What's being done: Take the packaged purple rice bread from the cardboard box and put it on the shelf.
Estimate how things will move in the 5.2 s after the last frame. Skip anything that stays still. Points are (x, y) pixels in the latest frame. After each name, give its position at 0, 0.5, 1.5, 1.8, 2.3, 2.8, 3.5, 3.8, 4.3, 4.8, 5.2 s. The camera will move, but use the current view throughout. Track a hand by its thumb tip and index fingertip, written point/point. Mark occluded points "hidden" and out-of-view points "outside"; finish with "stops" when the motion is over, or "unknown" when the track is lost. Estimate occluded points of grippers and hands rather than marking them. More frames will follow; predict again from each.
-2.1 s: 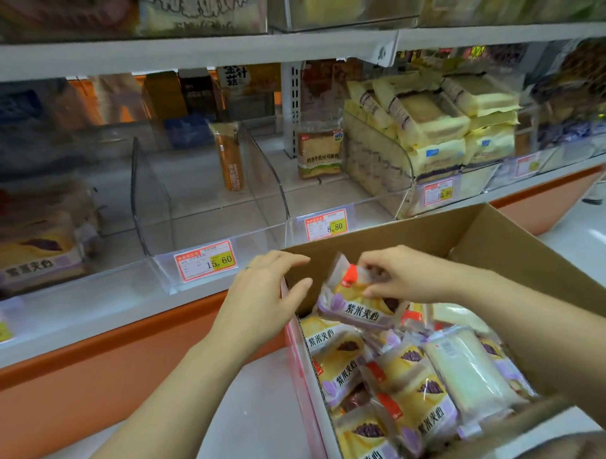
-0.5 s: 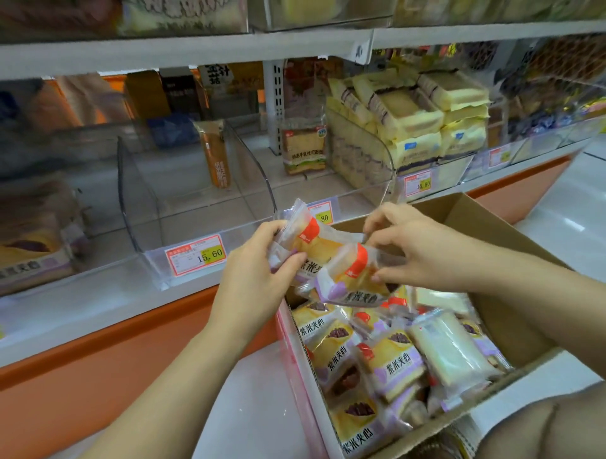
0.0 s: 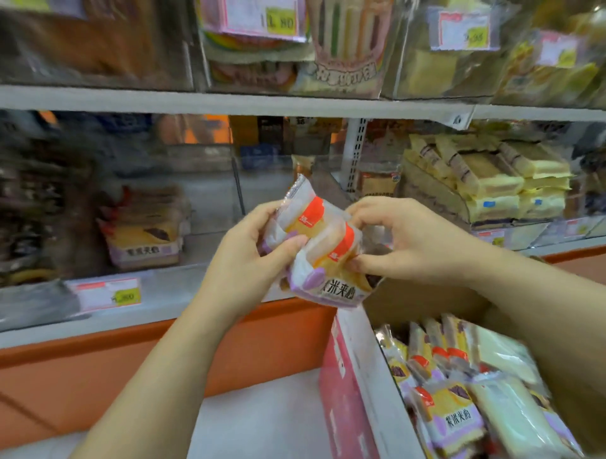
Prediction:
purple rice bread packet: (301, 218) (94, 175) (120, 246) (121, 243) (123, 244) hidden hidden hidden hidden hidden hidden
purple rice bread packet: (331, 268) (149, 216) (146, 265) (146, 263) (134, 264) stops
purple rice bread packet: (449, 415) (449, 415) (449, 415) (449, 415) (449, 415) (449, 415) (460, 429) (430, 371) (403, 277) (370, 253) (369, 254)
left hand: (306, 237)/(304, 207) (56, 240)/(49, 216) (58, 258)/(47, 239) (48, 250)/(21, 218) (254, 256)/(261, 241) (367, 296)/(373, 293) (366, 294)/(371, 296) (378, 295)/(381, 290) (393, 279)/(400, 269) (353, 250)/(358, 239) (353, 250)/(355, 241)
right hand: (343, 260)/(338, 246) (147, 207)/(163, 198) (141, 266)/(149, 227) (132, 263)/(149, 219) (285, 249)/(284, 248) (430, 341)/(417, 323) (435, 411)/(433, 403) (423, 358)/(437, 350) (428, 283)/(433, 261) (392, 380)/(374, 351) (398, 380)/(381, 365)

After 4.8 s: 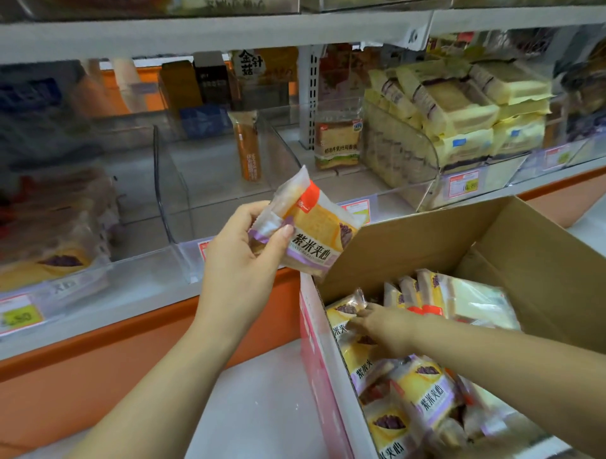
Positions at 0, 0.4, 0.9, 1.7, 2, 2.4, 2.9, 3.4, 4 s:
purple rice bread packet: (306, 227) (305, 228) (280, 218) outside outside outside outside outside outside
purple rice bread packet: (365, 362) (364, 369) (370, 301) outside outside outside outside outside outside
left hand: (290, 224)/(291, 211) (290, 225)/(290, 213) (264, 216)/(261, 204) outside (15, 223)/outside outside outside outside outside/(4, 244)
right hand: (367, 351)/(348, 322) (373, 350)/(355, 337) (394, 284)/(386, 263) (34, 239)/(36, 209) (55, 204)/(45, 183) (15, 259)/(15, 236) (15, 276)/(0, 229) (38, 275)/(24, 248) (12, 276)/(27, 264)

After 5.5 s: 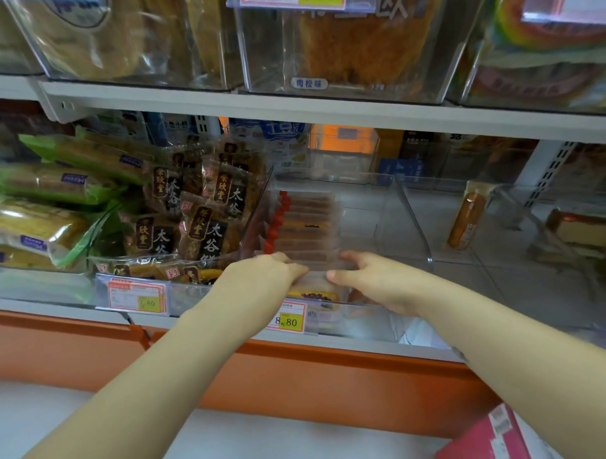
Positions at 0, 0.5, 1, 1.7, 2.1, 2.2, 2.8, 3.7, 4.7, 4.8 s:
purple rice bread packet: (308, 279) (313, 271) (313, 273) (383, 327) hidden hidden hidden hidden hidden hidden
purple rice bread packet: hidden hidden hidden outside outside outside outside outside (590, 381) (586, 378)
right hand: (320, 272)/(333, 250) (314, 286)/(329, 248) (326, 278)/(324, 241) outside outside outside outside outside outside outside

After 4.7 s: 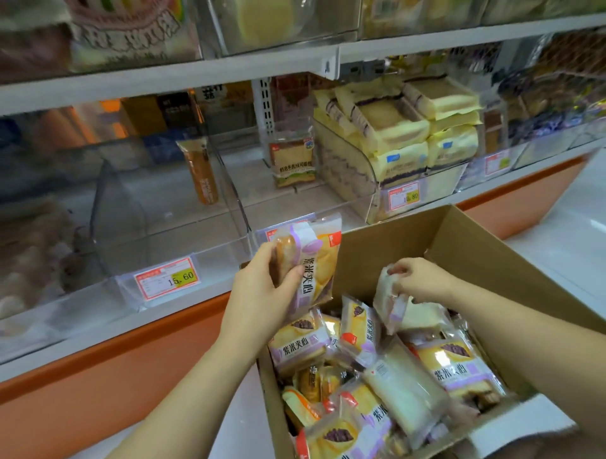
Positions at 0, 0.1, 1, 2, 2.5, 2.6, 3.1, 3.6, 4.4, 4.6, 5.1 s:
purple rice bread packet: (308, 263) (302, 263) (143, 258) (95, 284) (140, 305) (135, 306) (60, 330) outside (76, 174) (63, 176) (75, 190)
purple rice bread packet: (391, 298) (388, 280) (92, 297) (41, 340) (52, 289) (54, 286) outside outside (66, 202) (54, 206) (74, 207)
left hand: (302, 264)/(298, 255) (295, 258)/(289, 253) (143, 275)/(167, 251) (34, 320)/(71, 299) outside/(87, 280) outside/(58, 276) outside outside (56, 195)/(45, 184) (64, 215)/(57, 188) (69, 217)/(66, 176)
right hand: (397, 284)/(386, 273) (396, 263)/(383, 255) (191, 399)/(150, 348) (91, 295)/(95, 258) (105, 247)/(138, 253) (109, 245)/(138, 251) outside/(26, 285) outside (65, 231)/(58, 188) (52, 217)/(50, 159) (80, 218)/(77, 168)

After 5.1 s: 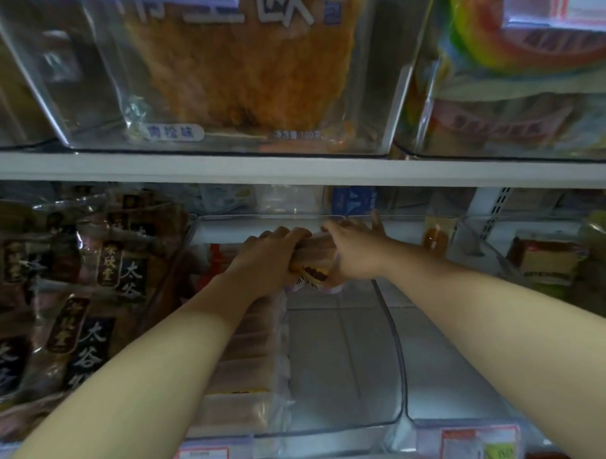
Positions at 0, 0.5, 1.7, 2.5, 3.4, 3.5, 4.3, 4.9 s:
purple rice bread packet: (314, 246) (327, 256) (319, 260) (401, 337) hidden hidden hidden hidden
purple rice bread packet: (314, 267) (326, 285) (315, 277) (314, 282) stops
left hand: (301, 274)/(309, 228) (314, 279)/(335, 233) (308, 320)/(334, 281) outside outside outside outside outside
right hand: (319, 282)/(322, 222) (351, 284)/(347, 248) (352, 283)/(348, 246) outside outside outside outside outside

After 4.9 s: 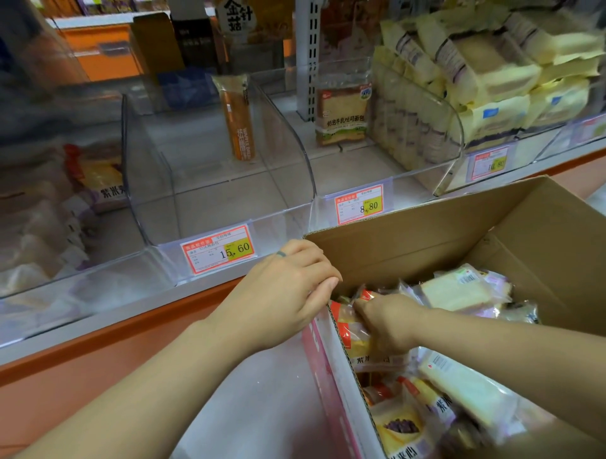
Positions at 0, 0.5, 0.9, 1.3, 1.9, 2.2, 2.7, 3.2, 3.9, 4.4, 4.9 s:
pair of purple rice bread packets: (367, 336) (407, 276) (149, 202) outside (47, 173) (50, 166) (86, 207) (70, 217) (93, 201) (93, 189) (97, 187)
left hand: (335, 274)/(339, 281) (383, 319)/(379, 230) (167, 261)/(148, 153) outside (20, 184)/(9, 157) (25, 170)/outside (85, 213)/(68, 160) (74, 217)/(75, 205) (73, 202)/(86, 183) (74, 188)/(82, 159) (69, 188)/(77, 167)
right hand: (372, 347)/(357, 306) (411, 294)/(412, 234) (136, 255)/(109, 120) outside (64, 192)/(21, 115) (79, 162)/(40, 111) (86, 198)/(82, 180) (33, 209)/(21, 200) (100, 247)/(105, 250) (81, 227)/(61, 209) (66, 225)/(59, 171)

